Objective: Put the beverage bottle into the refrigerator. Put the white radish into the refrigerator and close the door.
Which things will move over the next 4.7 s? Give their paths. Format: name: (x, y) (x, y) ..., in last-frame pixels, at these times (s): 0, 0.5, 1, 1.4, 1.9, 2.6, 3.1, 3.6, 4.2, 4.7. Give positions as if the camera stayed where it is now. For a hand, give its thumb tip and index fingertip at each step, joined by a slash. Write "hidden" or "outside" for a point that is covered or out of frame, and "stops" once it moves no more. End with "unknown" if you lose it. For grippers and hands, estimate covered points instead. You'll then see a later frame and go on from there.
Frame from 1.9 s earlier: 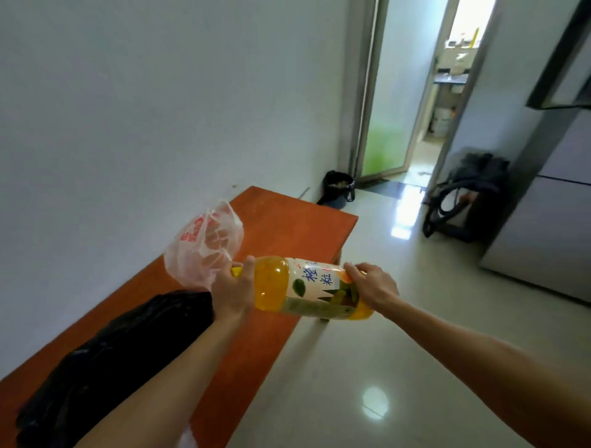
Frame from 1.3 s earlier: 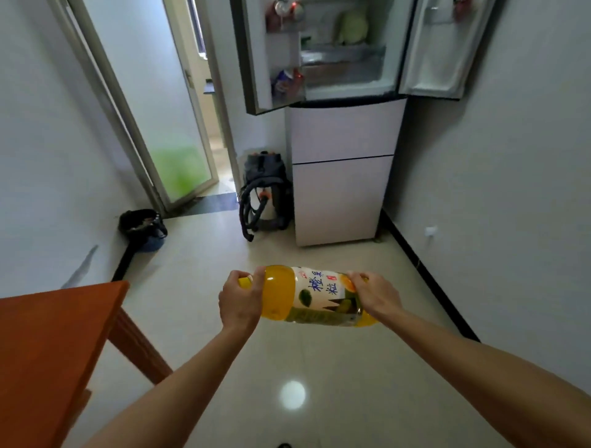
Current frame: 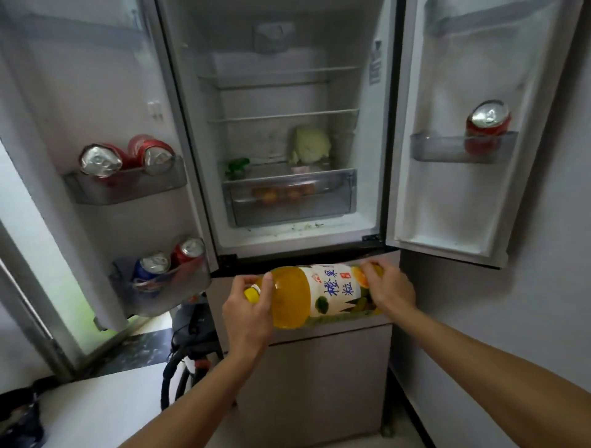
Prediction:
orange juice bottle: (319, 294) (282, 179) (263, 165) (268, 157) (270, 152) (266, 154) (266, 154) (266, 154) hidden hidden
left hand: (266, 271)/(262, 277) (248, 169)/(246, 172) (257, 159)/(240, 157) (276, 149)/(264, 144) (271, 149)/(263, 142) (277, 161)/(268, 154) (273, 204)/(269, 203) (211, 367)/(204, 363) unknown
right hand: (361, 258)/(363, 262) (315, 149)/(315, 153) (281, 137)/(282, 140) (276, 141)/(276, 147) (279, 146)/(275, 146) (304, 158)/(303, 159) (296, 188)/(295, 189) (241, 316)/(240, 313) unknown

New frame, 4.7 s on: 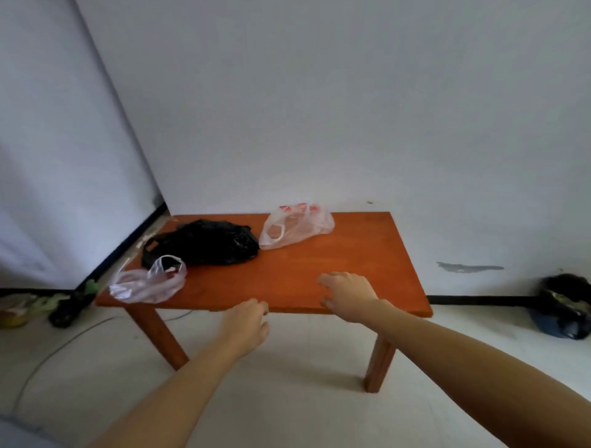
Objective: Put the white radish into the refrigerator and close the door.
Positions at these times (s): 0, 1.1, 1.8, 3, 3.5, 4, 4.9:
white radish: hidden hidden hidden (200, 232) (187, 227) (194, 213) (209, 193)
black plastic bag: (201, 244) (201, 244) (202, 244) (211, 248) (214, 250) (212, 250) (203, 243)
left hand: (269, 317)/(268, 311) (181, 219)/(182, 219) (183, 238)/(180, 223) (175, 238)/(177, 235) (173, 242)/(178, 238) (172, 248)/(180, 236) (177, 231)/(178, 230)
right hand: (319, 296)/(315, 278) (214, 215)/(216, 212) (200, 229)/(198, 221) (198, 224)/(199, 226) (186, 227)/(186, 226) (189, 219)/(198, 209) (199, 198)/(216, 192)

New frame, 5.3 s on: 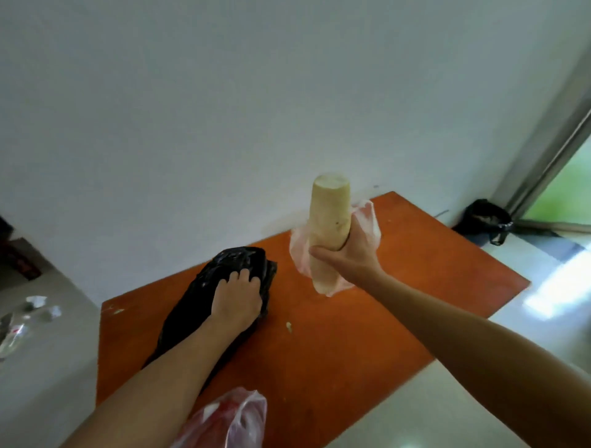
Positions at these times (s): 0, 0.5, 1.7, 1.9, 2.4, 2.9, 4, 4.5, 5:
white radish: (329, 233) outside hidden hidden hidden hidden hidden hidden hidden
left hand: (259, 291)/(252, 280) (560, 344)/(550, 332) outside outside outside unknown
right hand: (309, 249)/(332, 220) outside unknown

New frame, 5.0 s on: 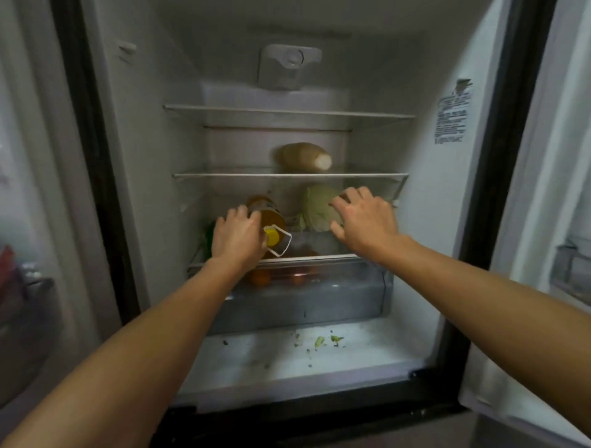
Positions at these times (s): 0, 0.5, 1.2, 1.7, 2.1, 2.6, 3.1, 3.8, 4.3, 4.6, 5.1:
left refrigerator door: (42, 222) (42, 222) (42, 222) outside (139, 231) (203, 202) (187, 195) (205, 195) (235, 222) stops
right refrigerator door: (549, 222) (549, 222) (549, 222) (549, 222) (549, 222) (549, 222) (549, 222) (549, 222) (549, 222) (549, 222) outside
left hand: (263, 230)/(255, 218) (175, 427)/(163, 430) unknown
right hand: (331, 219)/(335, 202) (271, 366)/(267, 331) outside outside outside outside/(279, 434) (268, 358)/(261, 325) (279, 350)/(269, 313) outside outside outside

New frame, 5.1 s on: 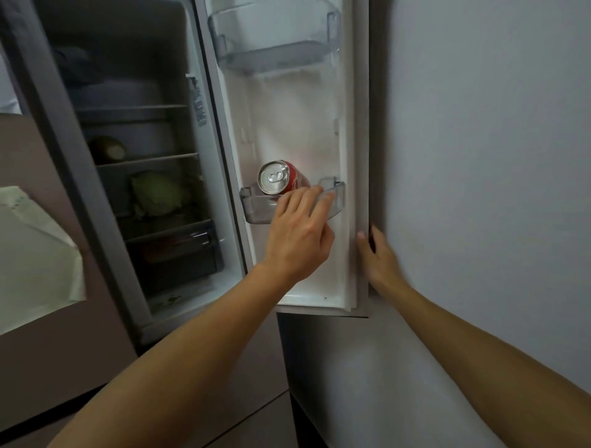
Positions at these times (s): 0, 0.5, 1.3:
right refrigerator door: (295, 157) (166, 206) (138, 191)
left hand: (325, 225)/(325, 196) (191, 258)/(181, 211) (82, 271)/(73, 240)
right hand: (360, 232)/(369, 223) (274, 294)/(325, 253) (154, 311)/(153, 270)

